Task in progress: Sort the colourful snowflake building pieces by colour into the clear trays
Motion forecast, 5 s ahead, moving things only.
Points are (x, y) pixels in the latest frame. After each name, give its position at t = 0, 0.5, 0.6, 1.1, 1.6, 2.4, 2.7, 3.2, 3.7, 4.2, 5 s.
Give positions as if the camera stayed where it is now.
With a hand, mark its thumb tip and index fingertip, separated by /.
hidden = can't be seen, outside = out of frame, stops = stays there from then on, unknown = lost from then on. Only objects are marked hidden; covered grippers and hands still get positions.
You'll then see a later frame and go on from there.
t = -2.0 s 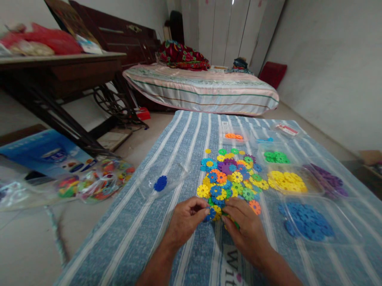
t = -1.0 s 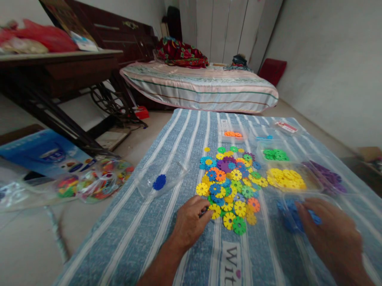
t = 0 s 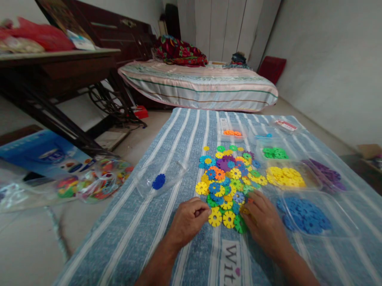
small light blue snowflake piece: hidden (204, 207) (205, 208) (210, 210) (215, 208) hidden hidden hidden hidden hidden hidden
yellow snowflake piece: (229, 219) (229, 219) (229, 219) (229, 219) (229, 219) (229, 219) (229, 219) (229, 218) (276, 180) hidden hidden
left hand: (208, 211)/(209, 218) (205, 210)/(206, 209) (206, 209)/(204, 213) (210, 212)/(207, 216) (210, 211)/(208, 214) (207, 205)/(207, 209) (208, 209)/(209, 212) (210, 214)/(209, 214) stops
right hand: (245, 212)/(243, 209) (240, 211)/(236, 209) (242, 211)/(237, 212) (217, 214)/(213, 216) (219, 205)/(219, 212) (242, 178)/(239, 181) (237, 220)/(233, 214) (231, 220)/(228, 213) (273, 189)/(270, 188) (231, 218)/(226, 212) (227, 214)/(224, 217)

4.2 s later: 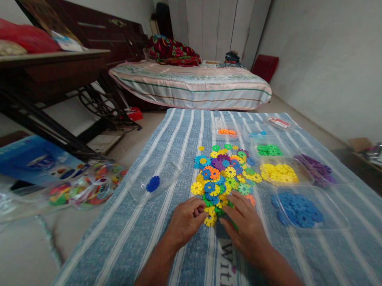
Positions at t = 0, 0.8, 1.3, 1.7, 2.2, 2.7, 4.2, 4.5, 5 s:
yellow snowflake piece: (246, 214) (246, 214) (246, 214) (246, 214) (246, 216) (280, 178) hidden hidden hidden
yellow snowflake piece: hidden hidden hidden hidden hidden (247, 216) (284, 179) hidden hidden
right hand: (226, 217)/(221, 211) (222, 214)/(219, 217) (259, 196)/(256, 191) (249, 214)/(246, 206) (248, 216)/(245, 211) (275, 180)/(278, 175) (276, 178)/(278, 176) (247, 202)/(251, 200) (252, 203)/(248, 205)

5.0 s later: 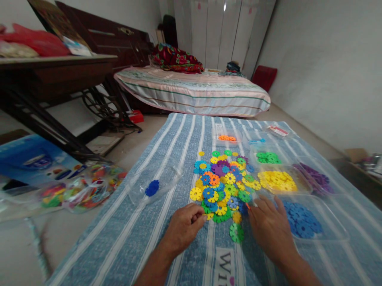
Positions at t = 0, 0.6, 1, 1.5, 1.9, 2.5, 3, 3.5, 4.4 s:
orange snowflake piece: (248, 207) (233, 133) hidden hidden hidden hidden hidden hidden hidden
right hand: (252, 210)/(248, 213) (237, 135)/(239, 137) (239, 179)/(238, 181) (241, 219)/(240, 221) (243, 221)/(244, 226) (264, 197)/(261, 196) (244, 198)/(247, 196) (251, 190)/(250, 194) (237, 237)/(238, 234)

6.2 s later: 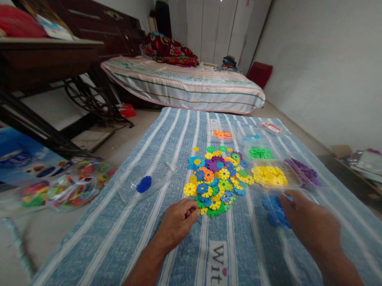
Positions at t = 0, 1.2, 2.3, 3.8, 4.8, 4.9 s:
yellow snowflake piece: (215, 203) (215, 199) (264, 175) hidden hidden hidden
right hand: (281, 197)/(285, 196) (221, 203)/(218, 205) (265, 176)/(265, 174) (220, 216)/(220, 214) (215, 209)/(218, 214) (215, 205)/(222, 213)

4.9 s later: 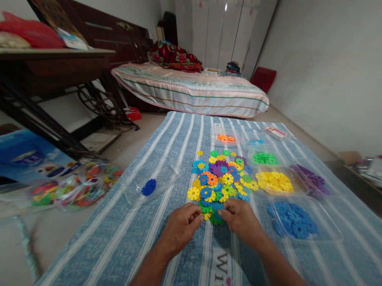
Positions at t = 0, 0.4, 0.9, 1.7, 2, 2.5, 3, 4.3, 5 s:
small light blue snowflake piece: (218, 213) (231, 190) (253, 133) hidden hidden hidden hidden hidden hidden
green snowflake piece: hidden (219, 214) (219, 214) (218, 216) (217, 213) (236, 194) hidden hidden hidden
small yellow snowflake piece: hidden hidden hidden hidden hidden hidden (233, 203) (237, 186) hidden
right hand: (220, 211)/(226, 219) (229, 190)/(236, 199) (259, 126)/(259, 131) (221, 226)/(217, 212) (217, 223)/(216, 214) (240, 194)/(238, 197) (239, 203)/(236, 201) (237, 185)/(234, 181) (207, 206)/(206, 202)

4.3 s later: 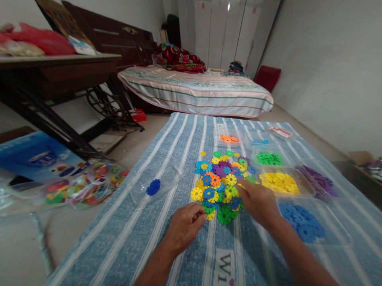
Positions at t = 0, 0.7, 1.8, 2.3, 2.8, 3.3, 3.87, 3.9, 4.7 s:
small yellow snowflake piece: hidden hidden (213, 202) (218, 202) (249, 192) hidden hidden hidden hidden
left hand: (203, 216)/(205, 221) (202, 215)/(204, 220) (202, 214)/(205, 217) (202, 212)/(204, 216) (202, 213)/(203, 214) (200, 214)/(205, 210) stops
right hand: (240, 185)/(238, 181) (210, 205)/(209, 202) (220, 212)/(215, 203) (225, 207)/(222, 207) (254, 197)/(252, 194) (211, 221)/(212, 218) (220, 216)/(217, 221) (222, 216)/(219, 222) (221, 209)/(213, 201)

